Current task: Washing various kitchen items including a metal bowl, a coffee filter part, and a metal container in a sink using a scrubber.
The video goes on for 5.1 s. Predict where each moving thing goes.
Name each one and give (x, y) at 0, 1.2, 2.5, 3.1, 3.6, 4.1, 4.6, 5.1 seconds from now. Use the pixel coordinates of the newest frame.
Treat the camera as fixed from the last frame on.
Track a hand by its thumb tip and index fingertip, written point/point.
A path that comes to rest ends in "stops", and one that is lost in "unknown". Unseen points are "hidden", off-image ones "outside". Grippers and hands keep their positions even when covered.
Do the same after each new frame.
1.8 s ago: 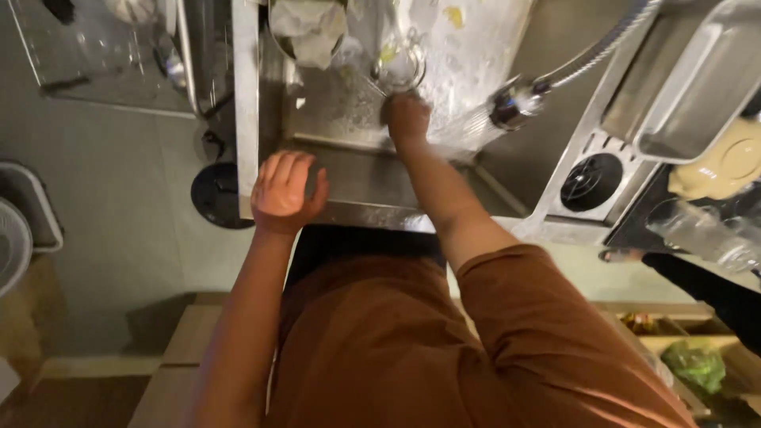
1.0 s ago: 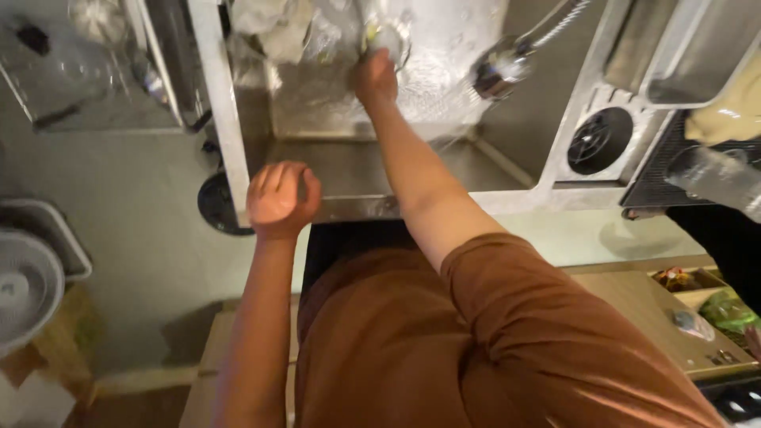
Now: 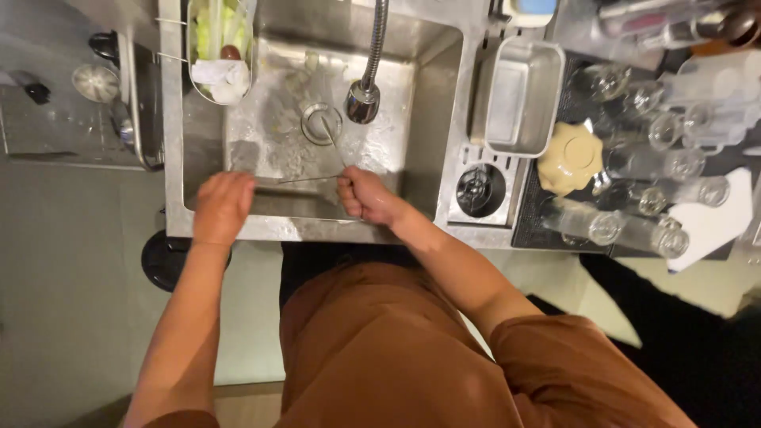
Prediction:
bunch of long metal spoons: (327, 169) (311, 229) (326, 223) (328, 220) (312, 224) (114, 183) (166, 187) (165, 246)
beige dishcloth: hidden hidden hidden hidden hidden hidden outside (284, 110)
flexible chrome faucet sprayer: (363, 102) (363, 102) (363, 102) (363, 102) (350, 156) (361, 152) stops
left hand: (253, 177)/(248, 174) (309, 162)/(308, 168) (311, 188)/(306, 190) (313, 187)/(309, 192) (300, 188)/(298, 188) (245, 159)/(250, 153) (253, 134)/(262, 135) (252, 148)/(257, 148)
right hand: (345, 165)/(347, 180) (335, 169)/(335, 169) (337, 169)/(334, 175) (342, 179)/(335, 168) (337, 181)/(327, 169) outside outside (303, 86)/(299, 74)

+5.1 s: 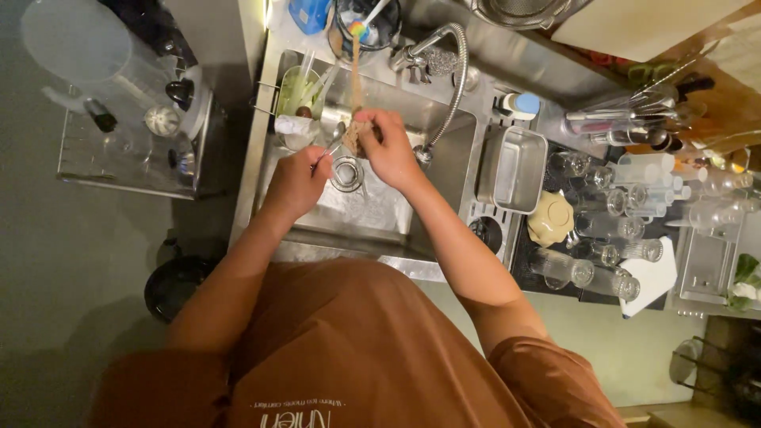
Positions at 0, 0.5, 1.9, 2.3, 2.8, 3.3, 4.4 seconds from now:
bunch of long metal spoons: (334, 143) (334, 148) hidden (347, 182) (347, 167) (343, 160) (365, 140)
beige dishcloth: (356, 134) (360, 142) (372, 164) (373, 179) (371, 164) (368, 161) (356, 153)
left hand: (328, 158)/(329, 161) (337, 164)/(335, 169) (336, 178)/(334, 177) (341, 194)/(340, 191) (343, 171)/(344, 175) (342, 175)/(340, 181) (353, 178)/(349, 167)
right hand: (374, 118)/(371, 110) (354, 144)/(349, 133) (377, 155)/(375, 149) (368, 182)/(363, 175) (371, 154)/(370, 144) (371, 155)/(366, 150) (356, 151)/(356, 152)

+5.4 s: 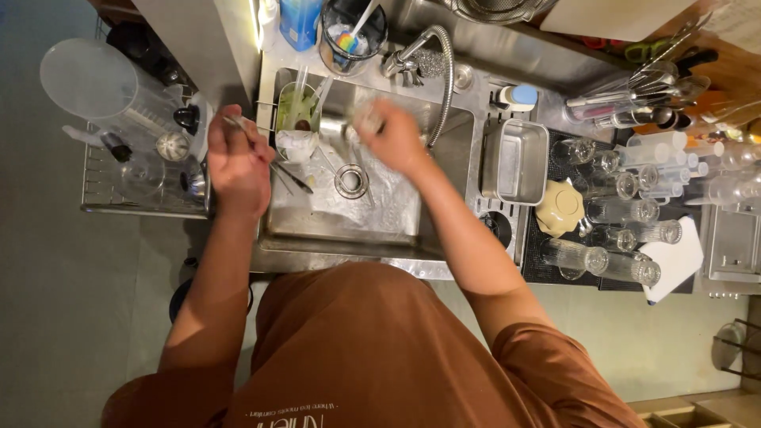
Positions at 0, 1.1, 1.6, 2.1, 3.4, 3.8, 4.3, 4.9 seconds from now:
bunch of long metal spoons: (276, 166) hidden (382, 182) (403, 181) (344, 220) (344, 219) (416, 227) (514, 215)
left hand: (241, 125)/(237, 114) (400, 192)/(393, 198) (383, 156)/(384, 155) (378, 160)/(378, 156) (341, 210)/(344, 213) (329, 218)/(331, 220) (309, 247)/(314, 236) (315, 217)/(313, 215)
right hand: (358, 136)/(359, 120) (419, 193)/(416, 176) (390, 193)/(381, 204) (407, 186)/(397, 193) (355, 234)/(347, 235) (353, 239)/(344, 241) (418, 249)/(409, 248) (558, 270)/(553, 264)

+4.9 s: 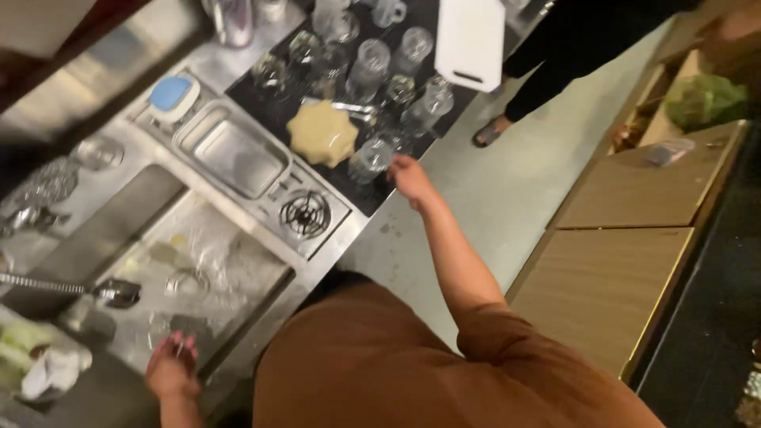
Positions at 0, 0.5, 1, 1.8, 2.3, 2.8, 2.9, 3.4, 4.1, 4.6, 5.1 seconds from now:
bunch of long metal spoons: (305, 170) (363, 90) (400, 77) stops
clear plastic straws: hidden hidden hidden hidden (124, 246) (89, 289) stops
left hand: (157, 350)/(157, 347) (143, 336)/(135, 329) (129, 353)/(137, 359) (122, 368)/(125, 376) (135, 358)/(138, 366) (140, 357)/(143, 366) (140, 356)/(143, 366) (132, 359)/(133, 369) (133, 355)/(132, 367) (131, 356)/(131, 366) (140, 351)/(140, 358)
right hand: (383, 168)/(377, 165) (364, 101)/(358, 92) (216, 240)/(213, 236) (174, 245)/(180, 237) (140, 286)/(150, 285) (62, 295)/(78, 307) (63, 295)/(83, 311) (186, 218)/(186, 204) (160, 250)/(158, 244) (188, 241)/(187, 241) (54, 291)/(53, 284)

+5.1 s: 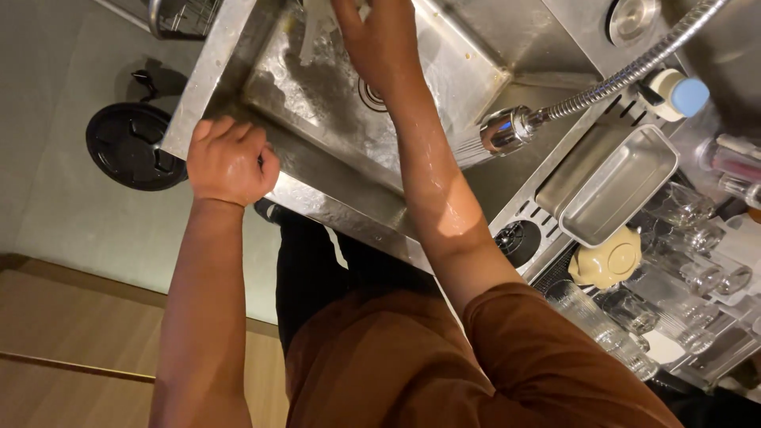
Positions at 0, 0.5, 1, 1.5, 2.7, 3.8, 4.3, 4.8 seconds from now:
rectangular metal container: (615, 185) (615, 185) (615, 185) (615, 185) (637, 195) (479, 203) (481, 194) (520, 212)
left hand: (267, 149)/(257, 153) (273, 147)/(263, 152) (268, 146)/(257, 152) (267, 158)/(257, 166) (290, 168)/(285, 158) (468, 215)/(451, 206) (451, 232)/(457, 183) (480, 218)/(477, 209)
right hand: outside (361, 76)/(362, 66) (315, 106)/(310, 94) (387, 38)/(399, 27) (606, 231)/(583, 231) (519, 224)/(528, 200) unknown

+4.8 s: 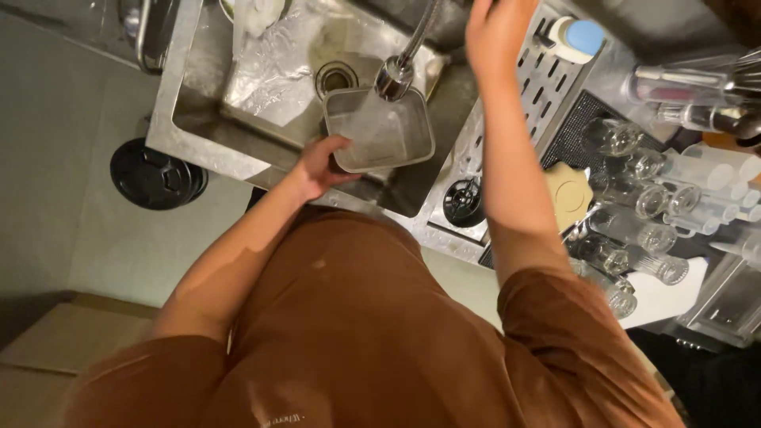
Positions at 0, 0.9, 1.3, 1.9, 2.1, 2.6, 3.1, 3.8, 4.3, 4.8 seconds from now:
rectangular metal container: (379, 127) (285, 121) (283, 130) (436, 158) (450, 158) (452, 157) (454, 165) (456, 158) (457, 145) (454, 150)
steel wool scrubber: hidden (373, 131) (390, 133) (443, 156) (434, 144) (407, 144) (423, 165) (401, 151) (408, 129) (415, 137)
left hand: (346, 140)/(353, 139) (295, 180)/(233, 122) (250, 160)/(197, 129) (396, 164)/(393, 117) (413, 162)/(404, 113) (416, 149)/(410, 115) (417, 145)/(415, 118) (418, 143)/(418, 121) (412, 141)/(413, 122) (417, 143)/(413, 116)
right hand: (475, 1)/(484, 8) (378, 102)/(354, 115) (393, 108)/(381, 115) (441, 155)/(452, 144) (432, 141)/(448, 138) (424, 154)/(426, 144) (433, 172)/(431, 167) (413, 149)/(413, 142) (410, 145)/(410, 139) (435, 139)/(437, 135)

